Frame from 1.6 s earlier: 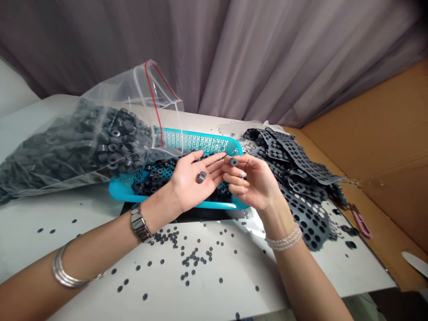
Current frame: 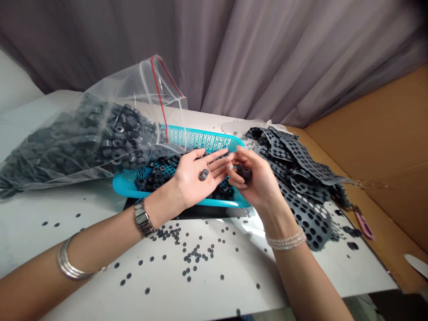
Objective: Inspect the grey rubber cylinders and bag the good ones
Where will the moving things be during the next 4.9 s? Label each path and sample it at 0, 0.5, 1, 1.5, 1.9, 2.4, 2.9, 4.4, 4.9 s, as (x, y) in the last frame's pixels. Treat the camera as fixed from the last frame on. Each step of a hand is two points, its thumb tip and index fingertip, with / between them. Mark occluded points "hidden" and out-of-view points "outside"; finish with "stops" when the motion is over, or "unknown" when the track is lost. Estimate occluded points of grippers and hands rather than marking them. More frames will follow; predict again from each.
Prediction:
grey rubber cylinder: (203, 175) (210, 171) (222, 160) (221, 163) (237, 149) (249, 168) hidden hidden hidden
grey rubber cylinder: hidden hidden (219, 170) (217, 171) (215, 170) (215, 169) (226, 154) hidden hidden
left hand: (209, 150)/(226, 149) (210, 149)/(229, 151) (222, 158)/(233, 145) (220, 161)/(231, 147) (213, 155)/(226, 148) (209, 152)/(225, 150) (207, 150)/(223, 147) (247, 197)/(257, 208) (232, 183)/(237, 179)
right hand: (238, 149)/(232, 161) (215, 166)/(216, 172) (226, 163)/(223, 155) (225, 165)/(218, 154) (239, 147)/(240, 156) (249, 145)/(250, 162) (229, 154)/(228, 162) (186, 180)/(178, 156) (194, 166)/(188, 159)

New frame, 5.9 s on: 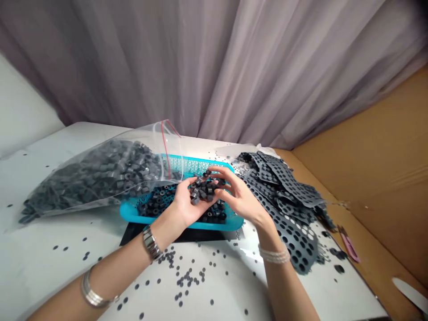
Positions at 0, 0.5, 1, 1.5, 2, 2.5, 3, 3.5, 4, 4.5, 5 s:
left hand: (199, 178)/(203, 175) (206, 182)/(213, 178) (200, 180)/(207, 177) (200, 180)/(208, 177) (198, 180)/(206, 175) (196, 178)/(203, 173) (195, 177)/(204, 173) (196, 175)/(205, 169) (195, 176)/(205, 170) (198, 176)/(208, 172) (201, 179)/(211, 173)
right hand: (219, 191)/(208, 170) (226, 180)/(218, 167) (224, 182)/(221, 177) (225, 178)/(223, 175) (231, 183)/(226, 171) (232, 180)/(226, 170) (235, 181)/(229, 171) (215, 184)/(216, 185) (221, 182)/(221, 178) (243, 181)/(245, 176) (223, 182)/(222, 183)

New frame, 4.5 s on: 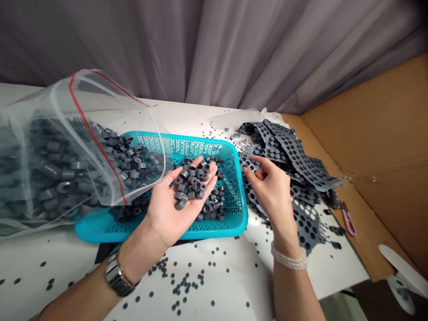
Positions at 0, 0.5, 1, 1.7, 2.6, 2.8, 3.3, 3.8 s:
grey rubber cylinder: hidden (216, 175) (231, 169) (230, 171) (240, 186) (244, 184) hidden hidden
grey rubber cylinder: hidden hidden hidden (215, 173) (216, 174) (216, 175) (242, 164) hidden
right hand: (247, 166)/(249, 159) (222, 176)/(221, 178) (235, 169)/(244, 178) (234, 170)/(243, 179) (236, 171)/(231, 171) (222, 175)/(218, 170) (247, 163)/(258, 178) (241, 167)/(247, 175)

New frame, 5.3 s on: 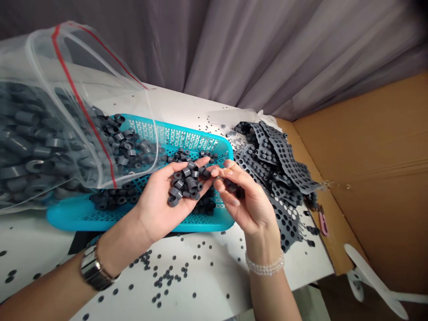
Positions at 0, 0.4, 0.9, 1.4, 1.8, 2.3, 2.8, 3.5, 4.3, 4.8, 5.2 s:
handful of grey rubber cylinders: (187, 182) (185, 180) (185, 181) (186, 182) (186, 182) (187, 183) (188, 183) hidden (180, 176) stops
grey rubber cylinder: hidden hidden (204, 171) (209, 171) (210, 169) (218, 168) (227, 166) hidden hidden hidden hidden
right hand: (227, 170)/(230, 167) (239, 161)/(222, 154) (212, 172)/(211, 169) (219, 168)/(213, 168) (218, 170)/(217, 172) (228, 164)/(220, 157) (228, 167)/(222, 169) (238, 132)/(217, 118) (201, 180)/(199, 175) (199, 185)/(194, 174) (208, 177)/(202, 170)

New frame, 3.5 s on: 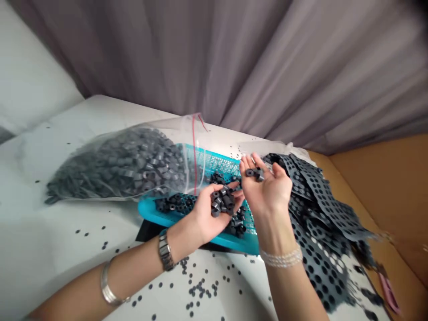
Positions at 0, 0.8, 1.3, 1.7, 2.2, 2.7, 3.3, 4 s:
grey rubber cylinder: hidden hidden hidden hidden hidden hidden (241, 193) (269, 194)
right hand: (269, 164)/(252, 152) (239, 200)/(236, 196) (235, 204)/(232, 195) (244, 198)/(239, 192) (264, 191)/(260, 178) (243, 199)/(235, 187) (245, 198)/(239, 191) (281, 190)/(271, 184)

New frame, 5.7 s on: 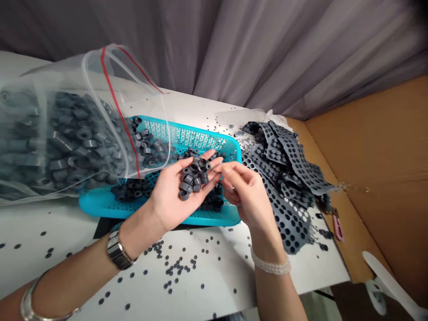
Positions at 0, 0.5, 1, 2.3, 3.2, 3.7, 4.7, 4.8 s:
handful of grey rubber cylinders: (194, 177) (192, 178) (199, 184) (196, 180) (195, 179) (197, 180) (199, 183) (199, 183)
grey rubber cylinder: hidden (215, 169) (220, 167) (218, 171) (217, 175) (228, 166) hidden hidden
left hand: (196, 159)/(210, 150) (196, 158)/(213, 150) (213, 166)/(217, 160) (206, 162)/(213, 151) (204, 160)/(213, 148) (206, 164)/(216, 151) (206, 165)/(221, 159) (207, 165)/(222, 159)
right hand: (225, 167)/(217, 173) (218, 171)/(217, 167) (224, 170)/(224, 166) (219, 173)/(219, 166) (218, 179)/(215, 170) (227, 169)/(226, 164) (223, 180)/(213, 167) (222, 179)/(213, 170)

